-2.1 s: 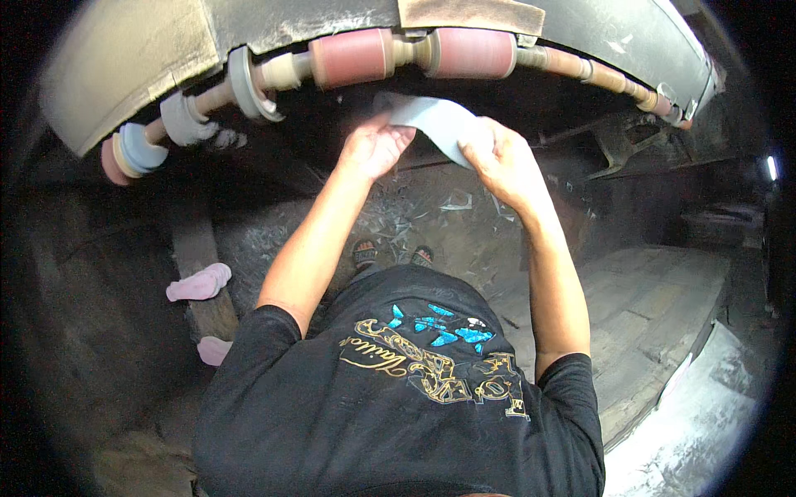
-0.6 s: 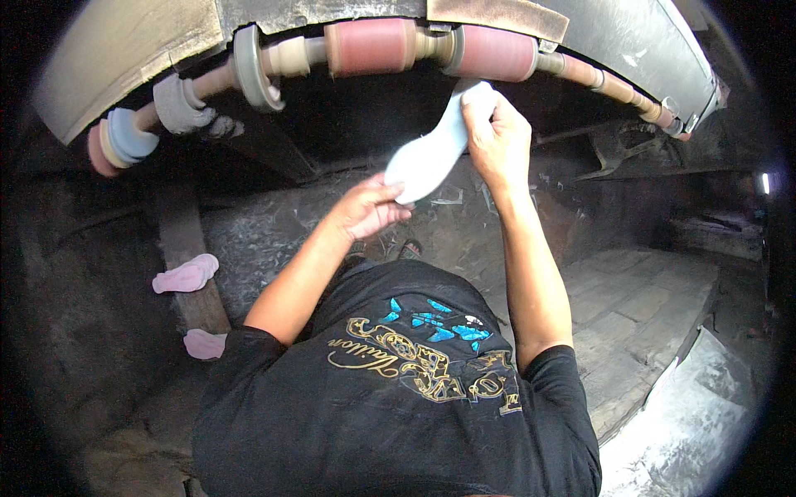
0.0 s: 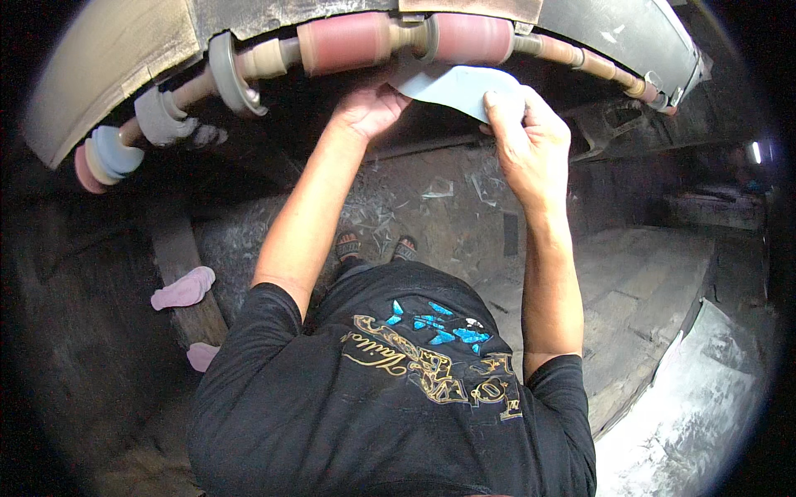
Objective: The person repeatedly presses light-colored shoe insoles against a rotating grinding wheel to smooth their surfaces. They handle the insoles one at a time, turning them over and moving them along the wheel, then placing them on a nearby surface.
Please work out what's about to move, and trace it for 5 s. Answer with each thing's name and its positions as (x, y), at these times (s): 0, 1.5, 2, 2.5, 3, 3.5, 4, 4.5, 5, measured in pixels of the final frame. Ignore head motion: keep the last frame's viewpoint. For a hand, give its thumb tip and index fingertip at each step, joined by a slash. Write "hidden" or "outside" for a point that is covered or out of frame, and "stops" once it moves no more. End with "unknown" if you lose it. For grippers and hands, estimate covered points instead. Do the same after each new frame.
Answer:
blue and pink insole: (454, 87) (413, 107) (485, 116) (438, 134) (418, 108) (474, 123) (443, 169) (393, 143) (432, 97)
left hand: (391, 62)/(404, 48) (367, 134)/(379, 123) (410, 79)/(430, 72) (378, 113)/(402, 104) (345, 90)/(367, 74) (407, 80)/(432, 70) (447, 121)/(458, 108) (368, 189)/(376, 170) (368, 90)/(384, 71)
right hand: (491, 94)/(489, 99) (450, 99)/(452, 107) (512, 158)/(513, 153) (473, 168)/(478, 121) (447, 117)/(445, 111) (511, 153)/(509, 143) (460, 146)/(460, 142) (429, 89)/(428, 95) (471, 119)/(475, 119)

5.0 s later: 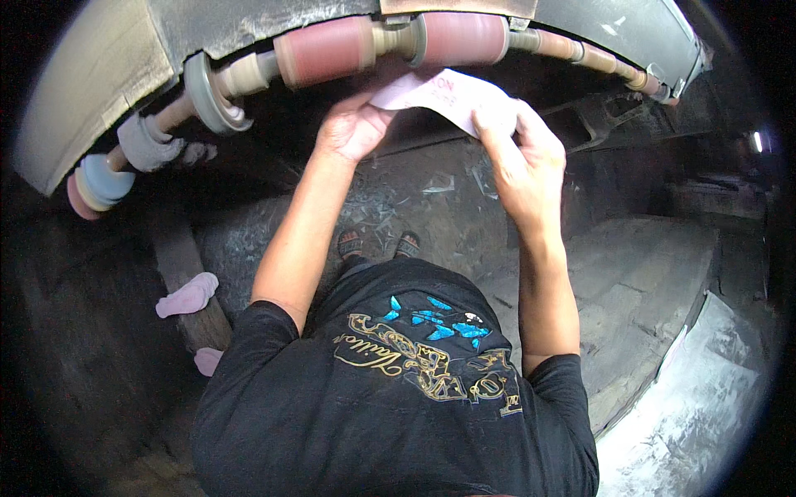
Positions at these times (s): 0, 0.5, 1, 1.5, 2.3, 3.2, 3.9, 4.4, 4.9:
blue and pink insole: (438, 94) (481, 162) (423, 148) (398, 106) (432, 178) (232, 345) hidden hidden hidden
blue and pink insole: hidden hidden hidden hidden hidden hidden (684, 364) (677, 355) (642, 246)
left hand: (370, 88)/(385, 67) (485, 125)/(490, 106) (407, 210)/(417, 193) (337, 114)/(351, 100) (406, 226)/(394, 186) (242, 342)/(239, 362) (295, 269)/(289, 264) (362, 236)/(354, 236) (536, 230)/(529, 194)
right hand: (482, 119)/(485, 118) (456, 223)/(460, 211) (430, 86)/(433, 91) (433, 107)/(432, 107) (469, 151)/(460, 147) (431, 226)/(434, 224) (676, 238)/(679, 239) (676, 342)/(677, 353) (633, 252)/(626, 234)

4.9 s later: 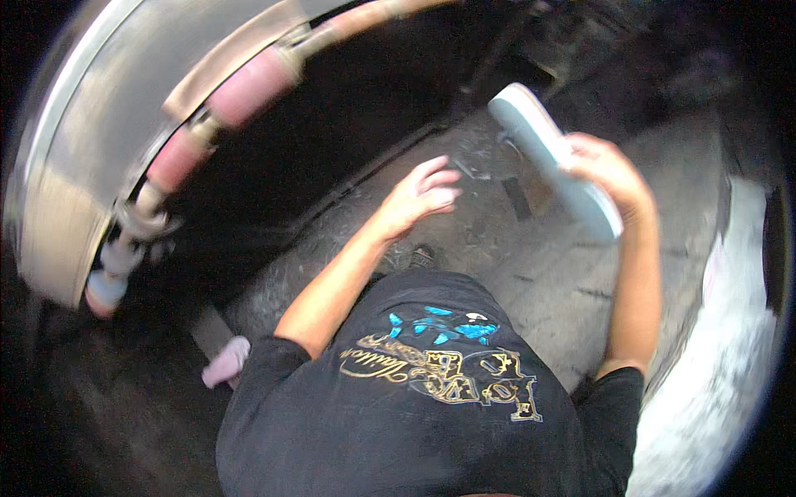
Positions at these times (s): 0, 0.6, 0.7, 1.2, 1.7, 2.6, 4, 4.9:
blue and pink insole: (555, 159) (345, 154) (335, 143) (367, 160) (366, 196) (310, 145) (349, 179) (326, 143)
left hand: (445, 198)/(443, 165) (302, 150)/(315, 135) (291, 139)/(298, 122) (326, 118)/(341, 102) (366, 135)/(380, 118) (289, 174)/(300, 157) (386, 222)/(398, 207) (291, 157)/(305, 138)
right hand: (568, 170)/(557, 155) (371, 143)/(374, 135) (351, 133)/(357, 124) (437, 166)/(442, 157) (384, 153)/(393, 137) (329, 130)/(339, 129) (333, 126)/(347, 126) (344, 147)/(354, 150)

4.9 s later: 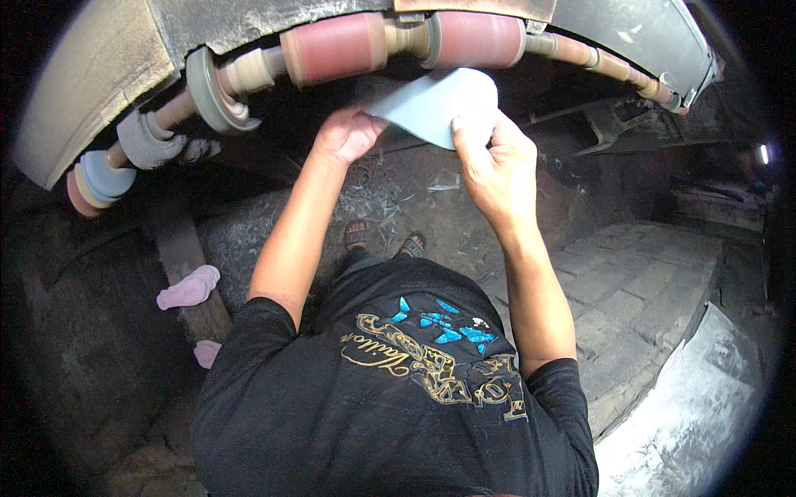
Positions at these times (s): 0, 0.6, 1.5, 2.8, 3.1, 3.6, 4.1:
blue and pink insole: (435, 107) (514, 144) (477, 123) (409, 133) (426, 96) (497, 167) (456, 192)
left hand: (361, 99)/(381, 86) (408, 83)/(441, 75) (392, 77)/(410, 60) (349, 157)/(362, 138) (345, 68)/(355, 56) (450, 97)/(472, 89) (459, 130)/(471, 119)
right hand: (460, 122)/(460, 129) (551, 200)/(548, 181) (512, 137)/(512, 134) (456, 100)/(453, 105) (472, 101)/(467, 102) (533, 245)/(537, 241) (470, 141)/(467, 134)

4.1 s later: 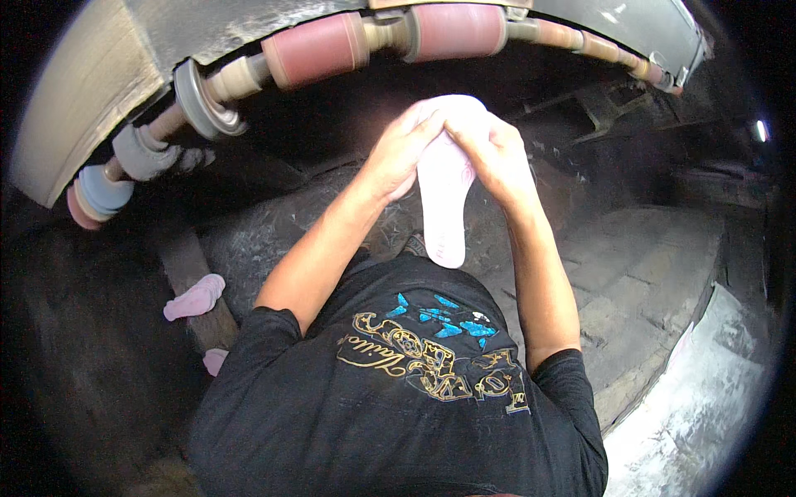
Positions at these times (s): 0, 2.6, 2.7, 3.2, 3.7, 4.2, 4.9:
blue and pink insole: (445, 180) (290, 289) (279, 303) (194, 428) (174, 353) stops
left hand: (442, 116)/(455, 105) (305, 266)/(315, 254) (299, 272)/(307, 263) (255, 337)/(260, 357) (269, 342)/(264, 363) (319, 279)/(316, 280) (342, 232)/(335, 231)
right hand: (455, 127)/(453, 122) (487, 250)/(489, 245) (494, 246)/(496, 242) (436, 228)/(440, 227) (453, 240)/(459, 237) (547, 209)/(557, 202) (672, 345)/(673, 356)

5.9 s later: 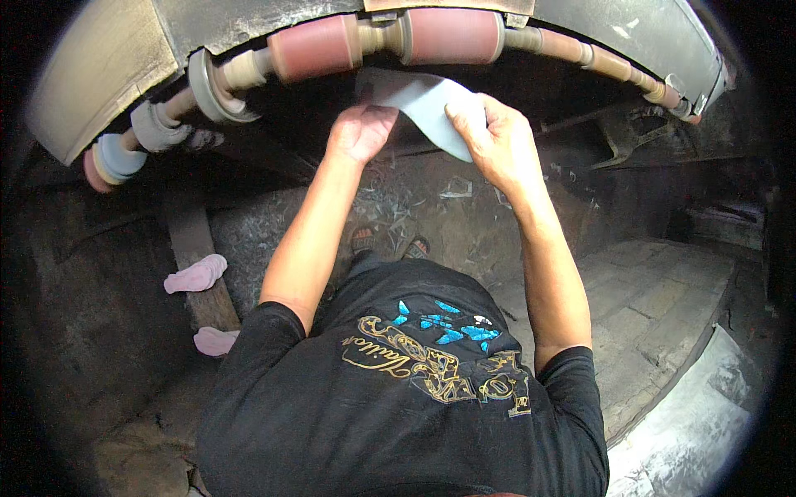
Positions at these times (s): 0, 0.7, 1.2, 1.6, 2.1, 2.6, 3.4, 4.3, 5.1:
blue and pink insole: (425, 106) (483, 172) (443, 172) (416, 146) (438, 99) (487, 157) (430, 159) (467, 124) (428, 140)
left hand: (366, 91)/(376, 81) (453, 93)/(471, 87) (438, 172)/(452, 164) (377, 187)/(392, 171) (365, 70)/(380, 61) (425, 91)/(451, 82) (423, 208)/(439, 195) (391, 89)/(409, 74) (359, 115)/(388, 110)
right hand: (452, 115)/(458, 115) (497, 252)/(503, 244) (448, 104)/(454, 108) (439, 90)/(444, 101) (460, 106)/(464, 113) (522, 220)/(530, 212) (443, 95)/(452, 106) (491, 168)/(495, 164) (463, 154)/(482, 123)

